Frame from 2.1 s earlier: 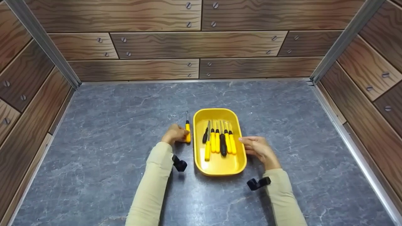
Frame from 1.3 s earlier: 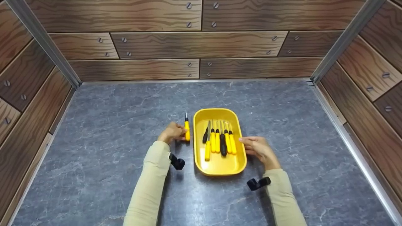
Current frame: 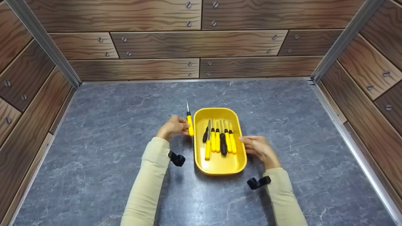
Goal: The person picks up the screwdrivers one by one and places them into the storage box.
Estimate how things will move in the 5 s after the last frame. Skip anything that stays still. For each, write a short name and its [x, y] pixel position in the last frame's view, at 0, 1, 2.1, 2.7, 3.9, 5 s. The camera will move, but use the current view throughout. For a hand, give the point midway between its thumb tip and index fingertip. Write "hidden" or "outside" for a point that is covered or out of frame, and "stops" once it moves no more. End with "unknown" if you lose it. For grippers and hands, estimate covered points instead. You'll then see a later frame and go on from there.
yellow-handled screwdriver with black collar: [190, 120] [193, 118] [200, 122] [202, 126] [205, 138] hidden
left hand: [197, 128] [199, 127] [205, 132] [206, 132] [209, 136] [214, 132]

